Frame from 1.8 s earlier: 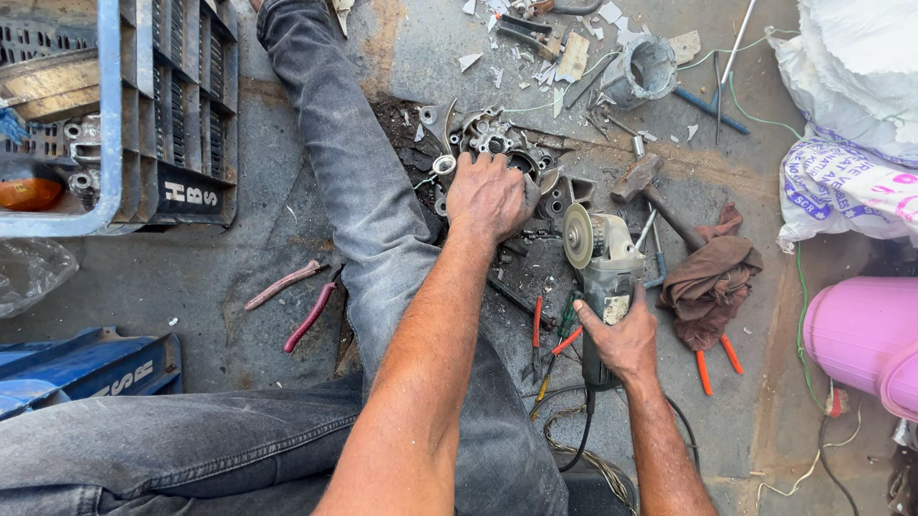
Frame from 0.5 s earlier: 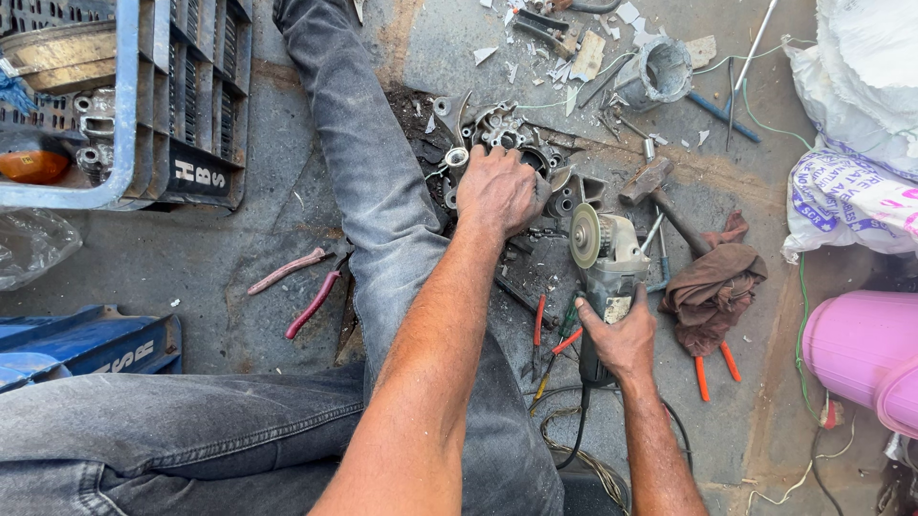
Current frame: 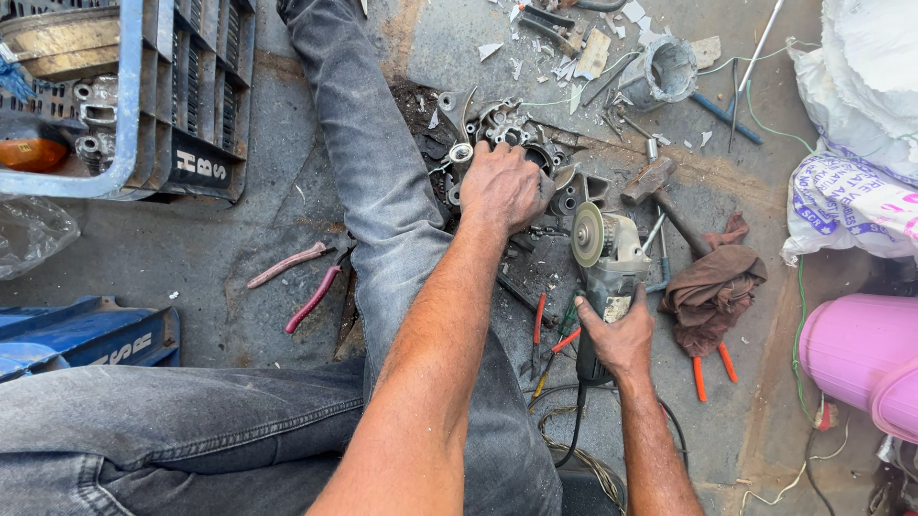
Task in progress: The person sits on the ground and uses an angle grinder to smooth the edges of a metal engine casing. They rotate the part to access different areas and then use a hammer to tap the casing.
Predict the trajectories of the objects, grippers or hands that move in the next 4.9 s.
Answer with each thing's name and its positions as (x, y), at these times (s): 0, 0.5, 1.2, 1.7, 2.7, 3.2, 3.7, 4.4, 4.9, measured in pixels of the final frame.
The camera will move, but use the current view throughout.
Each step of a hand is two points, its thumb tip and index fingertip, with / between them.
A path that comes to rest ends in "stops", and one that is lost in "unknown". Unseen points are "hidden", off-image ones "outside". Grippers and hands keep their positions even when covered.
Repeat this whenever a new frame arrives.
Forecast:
left hand: (552, 187)/(519, 187) (548, 185)/(520, 185) (540, 187)/(522, 184) (542, 182)/(523, 182) (536, 182)/(524, 178) (536, 179)/(524, 177) (549, 177)/(523, 176) (535, 177)/(524, 172) (533, 174)/(524, 172)

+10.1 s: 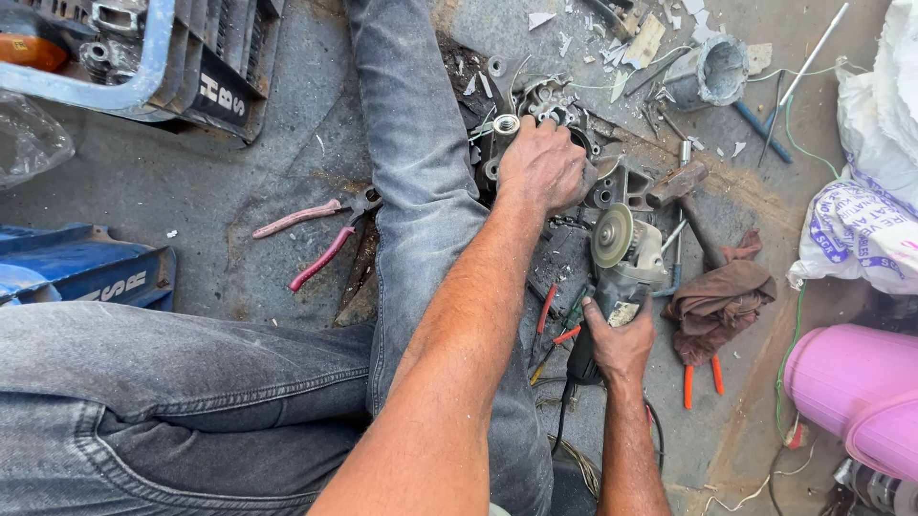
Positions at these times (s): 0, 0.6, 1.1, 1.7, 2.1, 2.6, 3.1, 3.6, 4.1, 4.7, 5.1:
corded angle grinder: (621, 290) (622, 283) (619, 280) (619, 279) (619, 278) (618, 275) (619, 273) (618, 273) (620, 269) (622, 273) (647, 336)
right hand: (587, 299)/(631, 286) (589, 292)/(636, 279) (586, 290)/(633, 278) (584, 287)/(628, 274) (583, 286)/(637, 274) (583, 285)/(631, 271) (584, 283)/(635, 270) (584, 282)/(632, 268) (585, 280)/(632, 266) (590, 286)/(633, 270) (610, 342)/(645, 328)

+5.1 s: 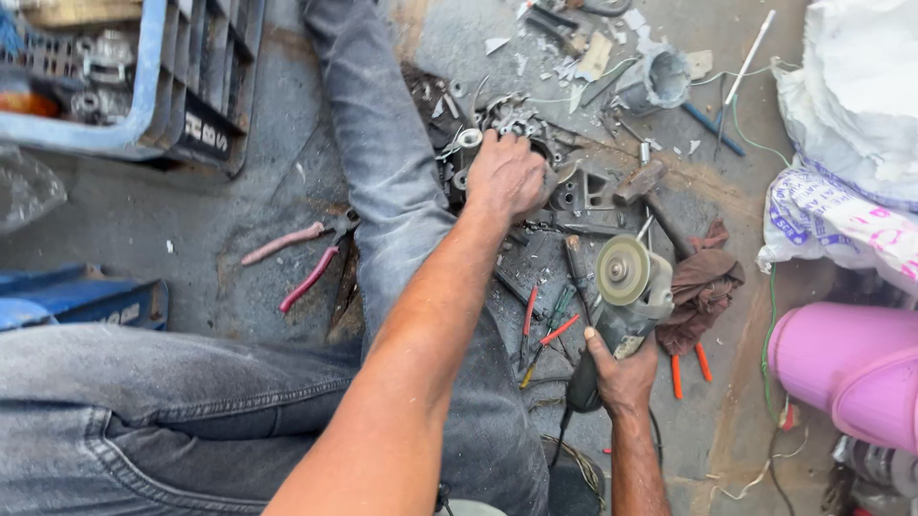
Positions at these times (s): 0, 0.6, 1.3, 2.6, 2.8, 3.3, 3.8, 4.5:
corded angle grinder: (622, 322) (607, 365) (601, 368) (610, 293) (611, 292) (610, 290) (611, 294) (637, 328)
metal engine casing: (532, 172) (528, 184) (546, 205) (538, 195) (537, 196) (537, 193) (531, 195) (561, 183)
left hand: (535, 175)/(527, 178) (513, 204)/(526, 188) (531, 228)/(560, 168) (567, 180)/(537, 171) (568, 178)/(538, 170) (570, 183)/(537, 172) (540, 187)/(533, 178) (583, 152)/(544, 152)
right hand: (589, 332)/(621, 315) (578, 374)/(607, 360) (573, 380)/(602, 367) (591, 296)/(618, 287) (591, 295)/(618, 287) (587, 293)/(623, 287) (590, 298)/(620, 285) (617, 334)/(628, 326)

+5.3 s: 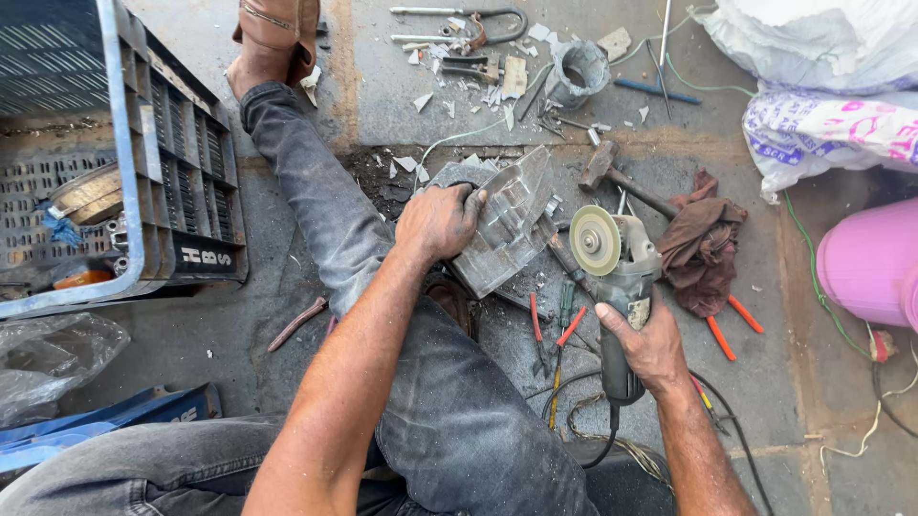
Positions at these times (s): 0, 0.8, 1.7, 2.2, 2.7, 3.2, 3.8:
corded angle grinder: (622, 294) (645, 303) (610, 268) (607, 227) (601, 218) (599, 213) (597, 209)
metal engine casing: (488, 219) (499, 244) (487, 226) (486, 224) stops
left hand: (484, 195)/(473, 207) (514, 230)/(492, 242) (497, 215)/(476, 229) (492, 209)/(476, 223) (489, 208)/(474, 224) stops
right hand: (599, 308)/(616, 292) (619, 321)/(634, 299) (592, 283)/(613, 256) (588, 245)/(603, 218) (581, 233)/(605, 218) (578, 231)/(600, 213) (578, 230)/(598, 200)

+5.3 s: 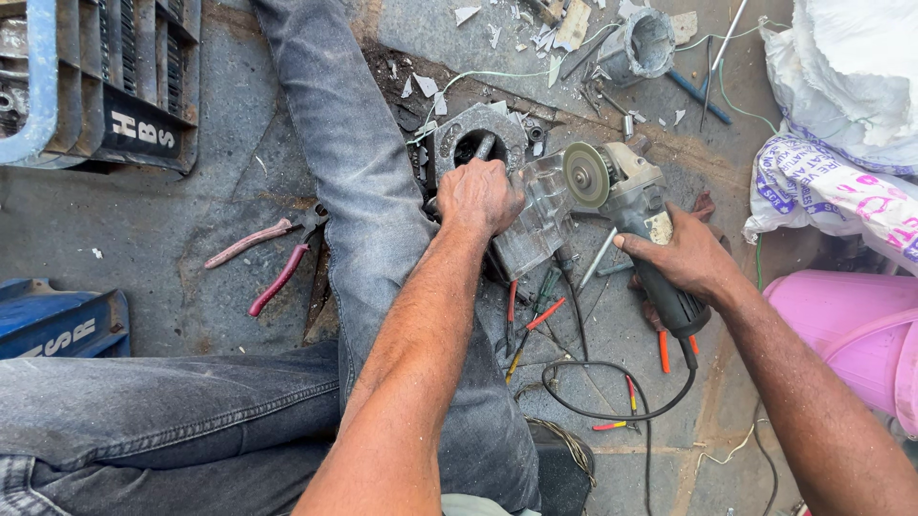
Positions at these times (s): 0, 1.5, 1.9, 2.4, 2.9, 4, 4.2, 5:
corded angle grinder: (641, 225) (656, 246) (640, 228) (634, 211) (630, 205) (629, 198) (629, 201) (740, 229)
left hand: (521, 175)/(494, 190) (521, 177)/(488, 189) (499, 167)/(481, 180) (491, 179)/(479, 178) (493, 179)/(479, 178) (494, 178)/(479, 174) (494, 178)/(478, 173) (498, 181)/(486, 176)
right hand: (618, 242)/(636, 222) (634, 261)/(645, 247) (622, 237)/(635, 225) (617, 220)/(633, 217) (613, 216)/(630, 214) (607, 212)/(627, 206) (607, 215)/(627, 209) (717, 240)/(724, 227)

